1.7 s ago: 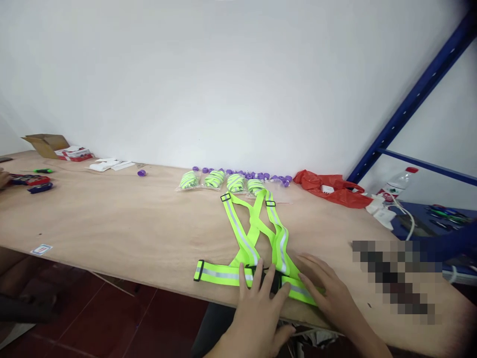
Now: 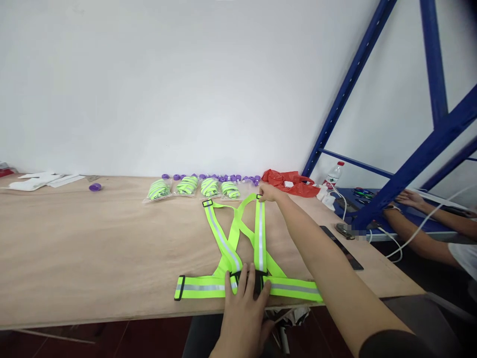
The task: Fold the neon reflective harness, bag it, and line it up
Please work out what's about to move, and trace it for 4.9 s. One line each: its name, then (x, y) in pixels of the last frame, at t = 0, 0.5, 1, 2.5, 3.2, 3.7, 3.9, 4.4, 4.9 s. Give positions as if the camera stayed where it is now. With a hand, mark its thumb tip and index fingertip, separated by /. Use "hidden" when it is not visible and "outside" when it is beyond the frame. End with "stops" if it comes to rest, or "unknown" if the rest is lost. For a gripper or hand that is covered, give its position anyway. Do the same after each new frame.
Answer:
neon reflective harness: (244, 254) (239, 252) (235, 251) hidden (246, 248) (250, 247) stops
left hand: (276, 322)/(271, 281) (275, 324)/(271, 281) (273, 309)/(275, 285) (240, 309)/(252, 283) (177, 297)/(181, 269) (200, 279)/(192, 260) (207, 269)/(199, 250) (207, 255)/(210, 236) (223, 266)/(215, 240)

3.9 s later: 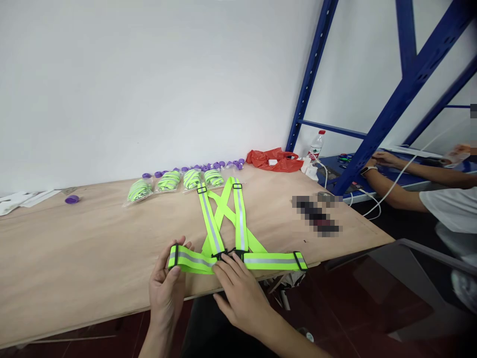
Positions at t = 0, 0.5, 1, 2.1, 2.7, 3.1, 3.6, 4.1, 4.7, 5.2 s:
neon reflective harness: (226, 232) (225, 231) (225, 230) (232, 227) (230, 233) (223, 226) (224, 227) (224, 221) (225, 228) (227, 227)
left hand: (178, 261)/(173, 244) (176, 248)/(183, 229) (196, 255)/(189, 231) (251, 273)/(255, 251) (261, 291)/(254, 256) (260, 293)/(252, 263) (277, 321)/(262, 282) (226, 277)/(234, 266) (229, 286)/(238, 262) (241, 284)/(246, 257)
right hand: (214, 293)/(209, 269) (214, 299)/(210, 273) (218, 297)/(209, 272) (300, 265)/(292, 246) (277, 238)/(271, 221) (214, 272)/(201, 255) (209, 284)/(197, 266) (212, 244)/(202, 243) (244, 263)/(239, 266) (244, 254)/(249, 265)

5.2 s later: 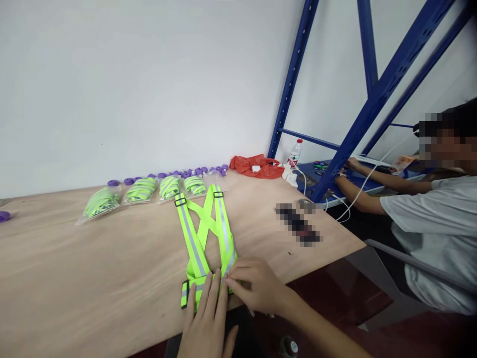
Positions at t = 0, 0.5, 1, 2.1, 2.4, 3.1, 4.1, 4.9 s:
neon reflective harness: (209, 245) (211, 249) (212, 249) (207, 249) (208, 260) (209, 259) (209, 249) (203, 263)
left hand: (225, 313)/(230, 280) (238, 315)/(236, 279) (239, 308)/(236, 280) (205, 317)/(221, 285) (195, 325)/(211, 308) (193, 317)/(204, 297) (196, 264)/(202, 266) (205, 315)/(204, 285)
right hand: (229, 277)/(233, 290) (213, 192)/(211, 186) (212, 193)/(212, 189) (231, 302)/(219, 280) (228, 313)/(218, 294) (227, 308)/(221, 288) (225, 262)/(221, 243) (220, 313)/(215, 271)

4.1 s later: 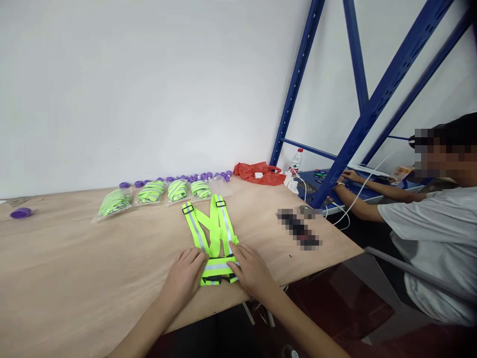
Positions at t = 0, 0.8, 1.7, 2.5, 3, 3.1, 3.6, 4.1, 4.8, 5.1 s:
neon reflective harness: (215, 249) (209, 261) (208, 256) (209, 250) (209, 255) (210, 257) (216, 274) (216, 256) (216, 264) (218, 287)
left hand: (203, 262)/(208, 264) (211, 309)/(210, 281) (203, 271)/(206, 275) (200, 259)/(201, 252) (202, 266)/(204, 259) (205, 281)/(206, 266) (208, 315)/(210, 285) (208, 258)/(205, 255) (214, 301)/(208, 270) (205, 316)/(210, 295)
right hand: (229, 261)/(226, 244) (224, 308)/(221, 269) (225, 271)/(223, 267) (223, 255)/(221, 242) (223, 271)/(217, 266) (222, 281)/(218, 272) (231, 309)/(226, 286) (225, 252)/(232, 255) (229, 297)/(228, 268) (239, 302)/(232, 287)

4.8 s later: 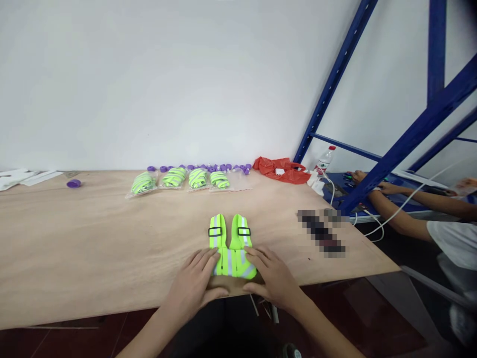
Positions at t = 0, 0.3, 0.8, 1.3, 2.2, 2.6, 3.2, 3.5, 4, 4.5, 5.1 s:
neon reflective harness: (232, 253) (233, 274) (236, 255) (233, 251) (234, 256) (233, 260) (229, 262) (231, 262) (230, 262) (235, 264) (253, 257)
left hand: (228, 286)/(224, 256) (219, 297)/(225, 279) (222, 245)/(223, 247) (219, 236)/(213, 239) (220, 270)/(231, 253) (212, 267)/(228, 251) (218, 269)/(231, 252) (226, 271)/(245, 260) (225, 266)/(226, 261) (210, 256)/(210, 256) (245, 260)/(245, 233)
right hand: (242, 285)/(243, 258) (252, 292)/(246, 277) (246, 248)/(251, 254) (245, 239)/(246, 237) (245, 241)/(245, 245) (236, 256)/(229, 242) (228, 281)/(222, 249) (229, 288)/(221, 246) (234, 278)/(217, 252) (240, 275)/(225, 252) (250, 262)/(244, 245)

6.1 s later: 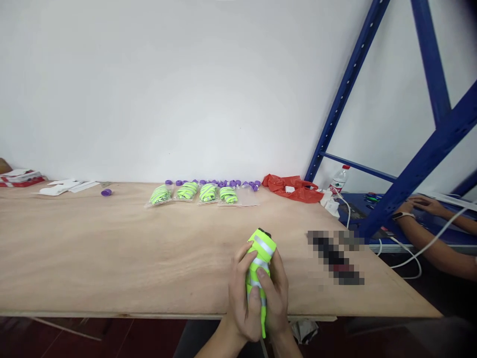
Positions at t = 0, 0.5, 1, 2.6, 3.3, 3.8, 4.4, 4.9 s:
neon reflective harness: (259, 268) (253, 268) (254, 272) (321, 294) (305, 294) (284, 264) (286, 262) (281, 280)
clear plastic bag: (248, 196) (248, 196) (248, 196) hidden (270, 225) (259, 216) (260, 213) (269, 211)
left hand: (254, 286)/(254, 254) (250, 287)/(248, 253) (241, 285)/(251, 263) unknown
right hand: (260, 265)/(263, 240) (256, 272)/(252, 243) (250, 273)/(257, 242) (339, 279)/(311, 262) (300, 277)/(303, 256) (282, 265)/(275, 238) (280, 258)/(283, 233) (282, 263)/(269, 253)

